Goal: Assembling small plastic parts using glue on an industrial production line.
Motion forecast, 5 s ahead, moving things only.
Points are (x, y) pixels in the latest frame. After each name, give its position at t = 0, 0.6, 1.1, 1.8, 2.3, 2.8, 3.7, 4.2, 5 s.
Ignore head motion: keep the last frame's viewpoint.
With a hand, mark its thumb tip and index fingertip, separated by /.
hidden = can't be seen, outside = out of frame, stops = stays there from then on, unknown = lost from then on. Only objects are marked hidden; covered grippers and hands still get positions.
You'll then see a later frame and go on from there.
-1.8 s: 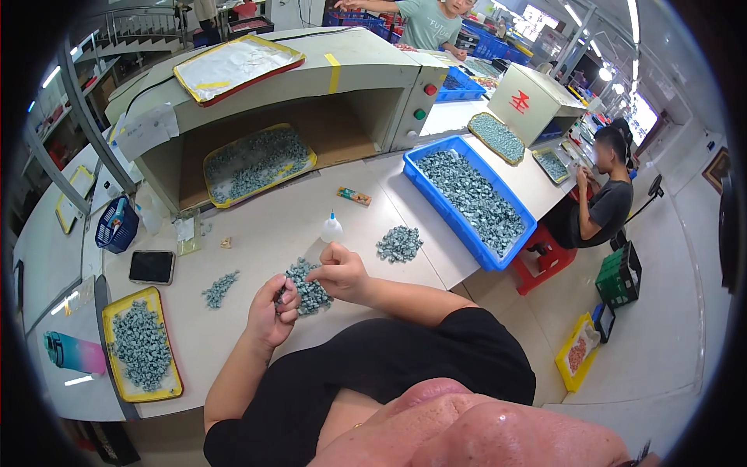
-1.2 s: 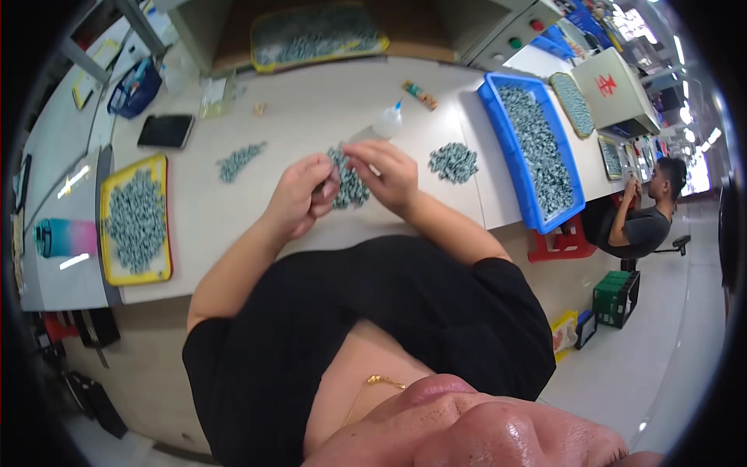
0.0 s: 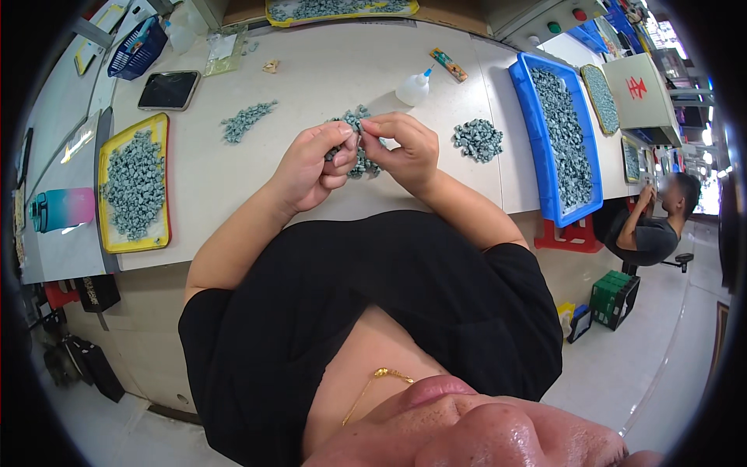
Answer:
small white glue bottle with blue nozzle: (413, 89) (413, 89) (413, 89) (413, 89) (413, 89) (415, 91) (395, 99) (381, 108) (380, 111)
small grey-green plastic part: (356, 131) (358, 132) (360, 132) (357, 131) (348, 120) (341, 126) (327, 105) (340, 119) (335, 120)
left hand: (345, 128)/(346, 144) (346, 129)/(349, 145) (355, 128)/(357, 146) (348, 133)/(341, 152) (347, 128)/(340, 141) (332, 129)/(342, 127) (319, 106)/(329, 106) (332, 114)/(338, 120) (331, 119)/(333, 125)
right hand: (364, 133)/(365, 124) (362, 136)/(368, 131) (365, 130)/(373, 123) (363, 137)/(363, 127) (447, 84)/(447, 77) (403, 104)/(421, 66) (382, 113)/(384, 86) (371, 126)/(375, 93) (373, 129)/(373, 95)

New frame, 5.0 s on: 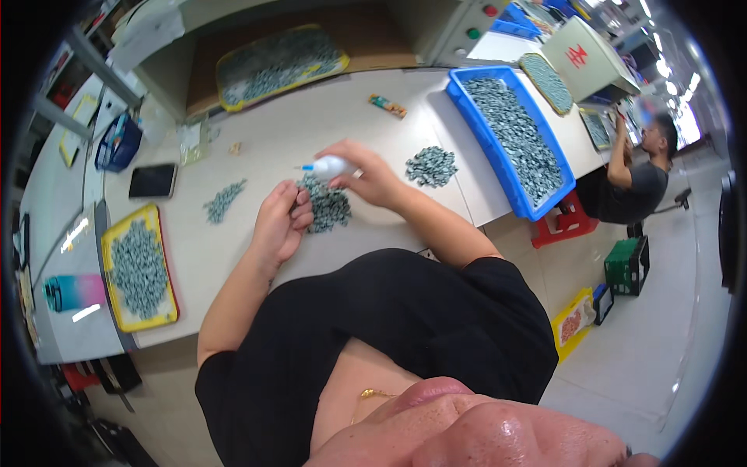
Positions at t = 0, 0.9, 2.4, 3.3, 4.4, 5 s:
small white glue bottle with blue nozzle: (330, 168) (349, 152) (357, 142) (369, 131) stops
small grey-green plastic part: (298, 184) (294, 176) (302, 180) (305, 186) (313, 185) (299, 188)
left hand: (294, 184)/(297, 189) (289, 177)/(294, 185) (298, 179)/(304, 186) (302, 185)/(307, 193) (306, 187)/(312, 196) (294, 188)/(296, 199)
right hand: (330, 185)/(321, 155) (355, 159)/(347, 140) (363, 147)/(357, 133) (414, 159)/(412, 151) (325, 196)/(318, 185) (316, 204)/(310, 194)

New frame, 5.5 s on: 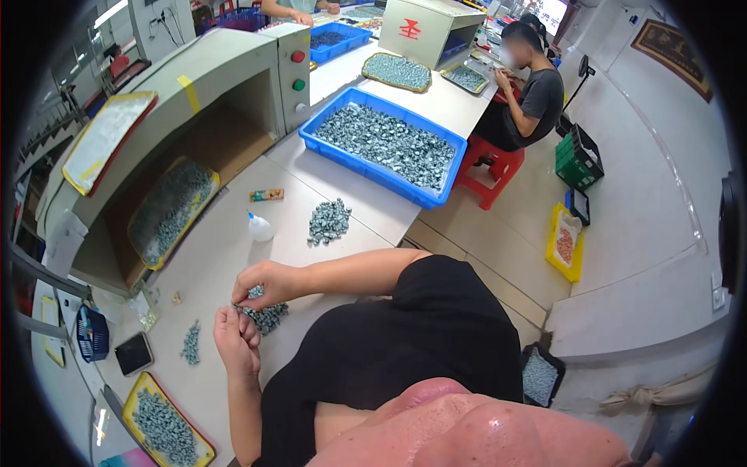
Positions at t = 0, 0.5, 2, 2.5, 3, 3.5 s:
small white glue bottle with blue nozzle: (259, 228) (259, 228) (259, 228) (260, 231) (257, 233) (257, 246)
left hand: (228, 307)/(235, 317) (225, 307)/(229, 313) (240, 307)/(248, 311) (232, 306)/(242, 301) (241, 304)/(246, 294) (229, 303)/(235, 311)
right hand: (248, 307)/(241, 302) (241, 306)/(233, 302) (254, 300)/(244, 296) (261, 236)/(260, 201) (258, 243)/(251, 226) (260, 260)/(249, 239)

